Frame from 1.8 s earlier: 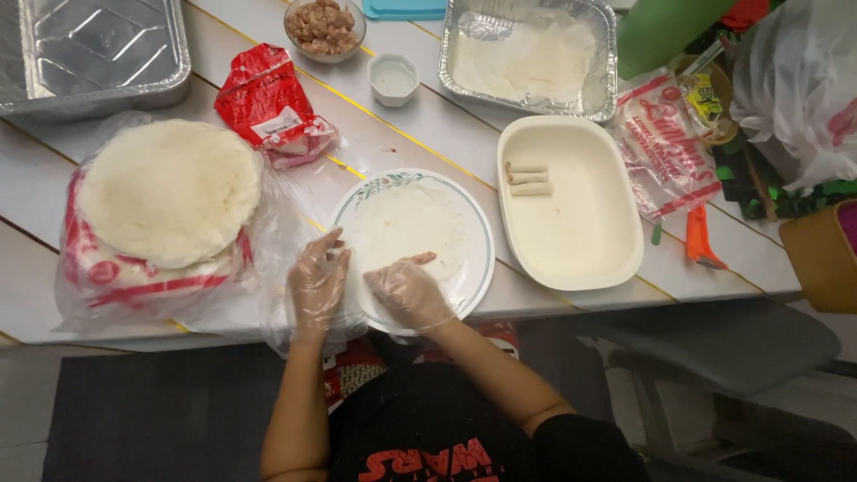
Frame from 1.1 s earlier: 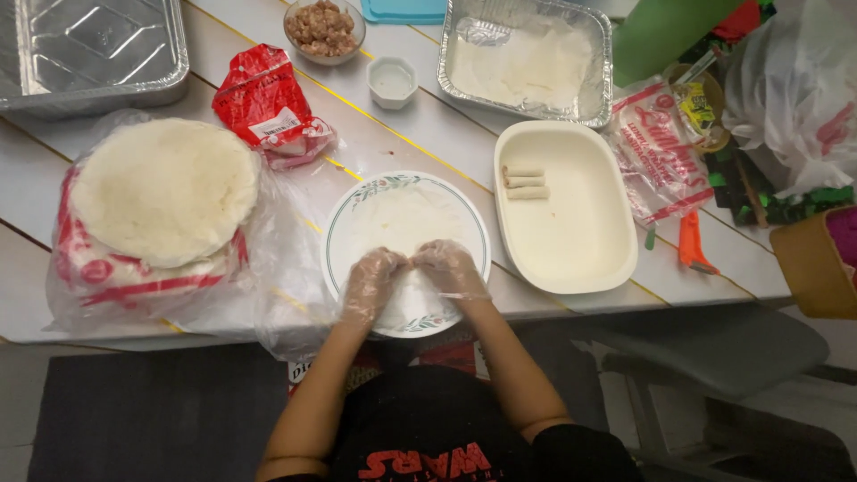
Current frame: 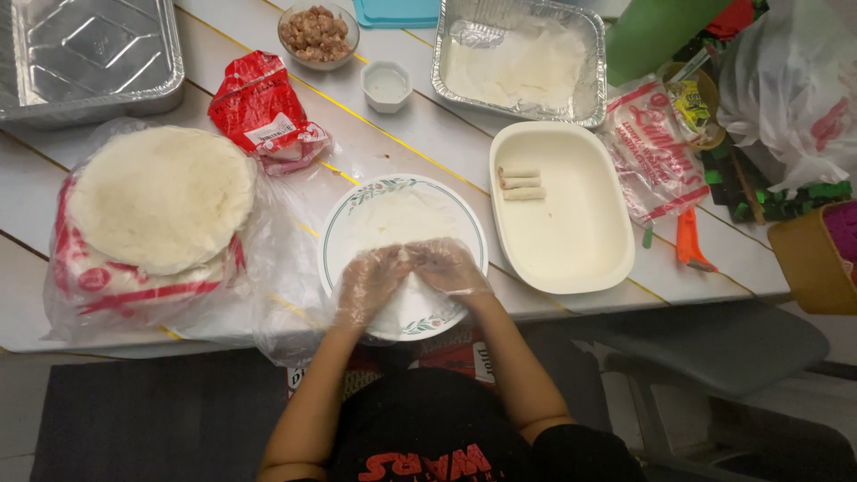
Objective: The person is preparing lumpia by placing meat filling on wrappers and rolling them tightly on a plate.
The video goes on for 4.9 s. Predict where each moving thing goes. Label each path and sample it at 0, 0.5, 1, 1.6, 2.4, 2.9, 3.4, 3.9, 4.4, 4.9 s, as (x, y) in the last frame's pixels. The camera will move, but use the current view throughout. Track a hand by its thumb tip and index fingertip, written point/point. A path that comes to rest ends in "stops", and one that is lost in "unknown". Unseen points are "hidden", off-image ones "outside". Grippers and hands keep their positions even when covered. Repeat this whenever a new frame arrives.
right hand: (418, 272)/(413, 261) (418, 270)/(413, 265) (413, 267)/(414, 258) (417, 267)/(412, 259) (421, 269)/(414, 254) (418, 269)/(413, 252) (411, 269)/(408, 261) (416, 258)/(418, 241) (415, 266)/(411, 254) (423, 269)/(421, 260)

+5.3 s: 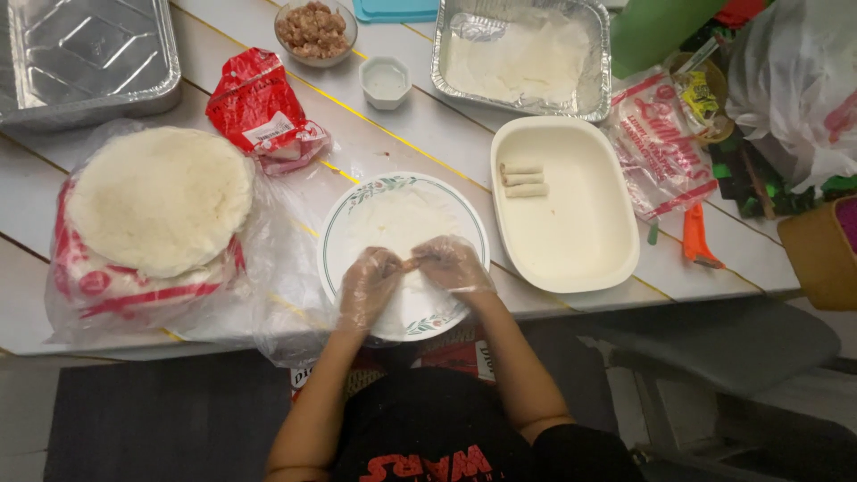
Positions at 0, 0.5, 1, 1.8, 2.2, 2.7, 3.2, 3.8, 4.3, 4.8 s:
thin white lumpia wrapper: (404, 237) (404, 237) (404, 237) (404, 237) (404, 237) (405, 240) (405, 238) (408, 235) (411, 236) (424, 238)
left hand: (402, 272)/(401, 268) (404, 272)/(404, 269) (409, 271)/(407, 266) (404, 272)/(405, 267) (364, 261)/(368, 256) (339, 256)/(338, 252) (340, 260)/(342, 255) (374, 288)/(394, 266) (363, 261)/(386, 242) (412, 200)/(425, 196)
right hand: (421, 264)/(415, 255) (415, 267)/(412, 258) (413, 274)/(408, 262) (417, 270)/(411, 262) (415, 261)/(410, 250) (389, 272)/(396, 272) (384, 282)/(388, 281) (410, 273)/(417, 258) (410, 282)/(399, 267) (434, 271)/(429, 252)

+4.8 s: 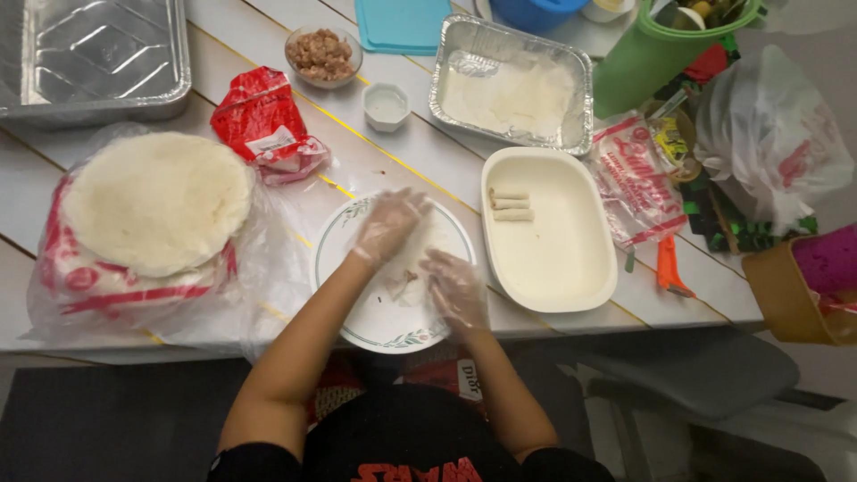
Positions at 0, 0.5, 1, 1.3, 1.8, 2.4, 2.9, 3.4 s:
thin white lumpia wrapper: (418, 254) (416, 256) (415, 257) (415, 260) (397, 253) (390, 248) stops
left hand: (407, 218)/(420, 215) (427, 219)/(429, 216) (424, 226)/(417, 229) (423, 217)/(419, 225) (373, 226)/(367, 226) (384, 268)/(399, 250) (377, 239)/(399, 222) (375, 283)/(390, 283)
right hand: (426, 287)/(422, 267) (456, 285)/(455, 272) (462, 281)/(454, 274) (461, 273)/(450, 267) (439, 262)/(421, 246) (419, 277)/(406, 257) (411, 277)/(401, 264) (413, 269)/(415, 262)

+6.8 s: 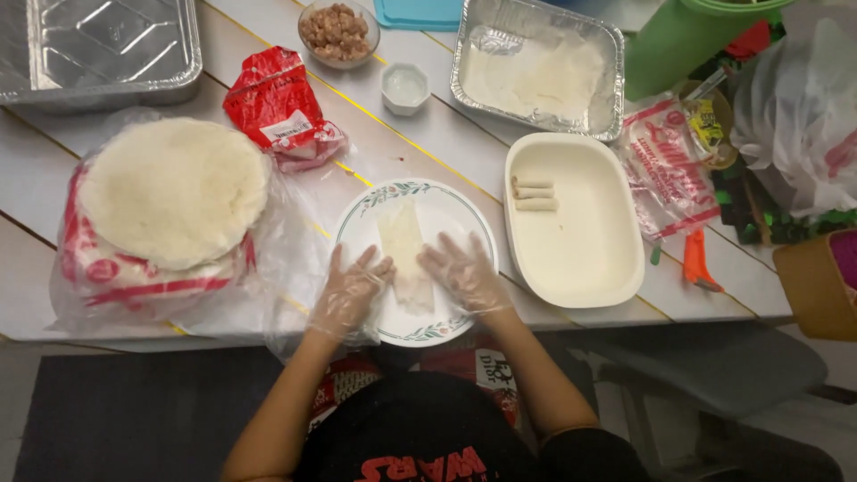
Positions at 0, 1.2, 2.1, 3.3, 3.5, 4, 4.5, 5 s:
left hand: (366, 289)/(396, 273) (394, 288)/(394, 288) (400, 283)/(395, 285) (406, 289)/(403, 281) (405, 285)/(400, 283) (391, 288)/(389, 282) (398, 280)/(394, 284) (398, 277)/(395, 275)
right hand: (444, 282)/(421, 262) (437, 301)/(413, 286) (414, 287)/(429, 288) (425, 290)/(419, 283) (420, 292)/(415, 285) (413, 289)/(414, 286) (414, 283)/(415, 281) (410, 273)/(411, 269)

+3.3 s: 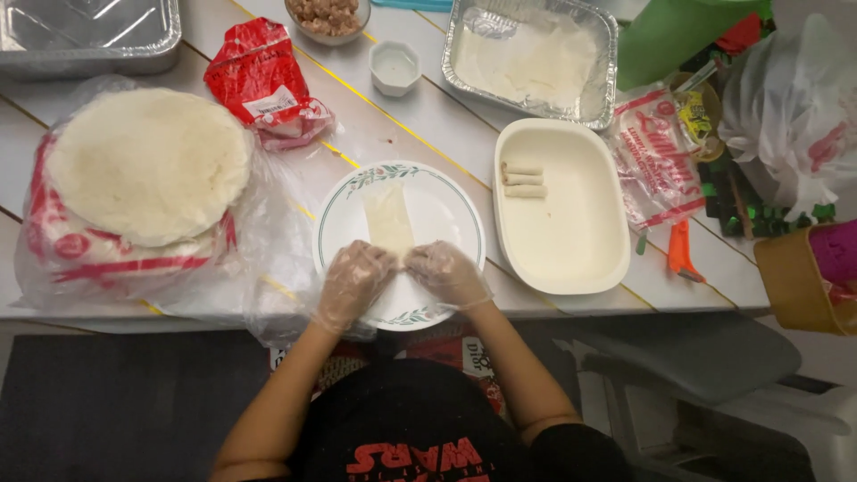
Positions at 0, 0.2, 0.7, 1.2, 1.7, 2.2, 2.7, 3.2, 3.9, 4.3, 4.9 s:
thin white lumpia wrapper: (391, 229) (390, 228) (390, 230) (389, 229) (388, 222) (388, 221) (386, 218) (387, 213) stops
left hand: (394, 272)/(391, 264) (393, 268)/(388, 266) (379, 271)/(376, 265) (386, 263)/(381, 267) (386, 259)/(383, 258) (386, 253)/(380, 255) (385, 244)/(381, 245) (387, 233)/(379, 237) (382, 235)/(379, 235) (380, 223)/(376, 228) (376, 220)/(374, 227)
right hand: (413, 274)/(407, 266) (408, 275)/(404, 268) (401, 272)/(402, 269) (402, 266)/(404, 264) (398, 256)/(399, 252) (393, 255)/(397, 255) (394, 238)/(400, 241) (394, 242)/(403, 244) (390, 227)/(406, 249) (388, 224)/(398, 224) (389, 214)/(397, 227)

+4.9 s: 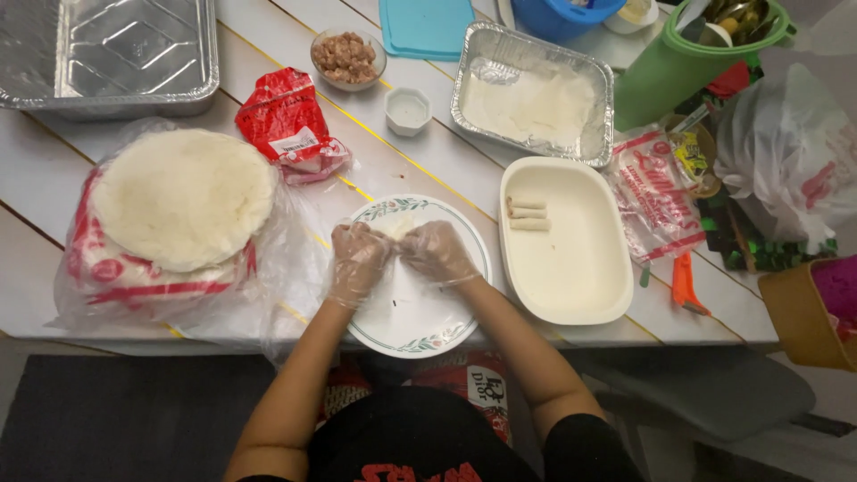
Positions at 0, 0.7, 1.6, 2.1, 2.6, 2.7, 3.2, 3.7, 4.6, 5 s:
thin white lumpia wrapper: (396, 237) (392, 250) (394, 253) (391, 250) (393, 249) (393, 245) (391, 238) (408, 260) (411, 260) (408, 272)
left hand: (386, 248)/(384, 254) (388, 262)/(388, 264) (384, 258)/(385, 256) (390, 251)/(390, 252) (345, 220)/(357, 241) (367, 226)/(372, 243) (387, 248)/(386, 247) (407, 267)/(406, 252) (409, 274)/(404, 262) (421, 287)/(415, 269)
right hand: (399, 242)/(406, 254) (396, 259)/(404, 266) (396, 252)/(411, 263) (392, 252)/(399, 259) (398, 242)/(402, 249) (396, 243)/(400, 246) (396, 240)/(401, 241) (411, 267)/(412, 252) (423, 276)/(431, 241) (430, 279)/(431, 262)

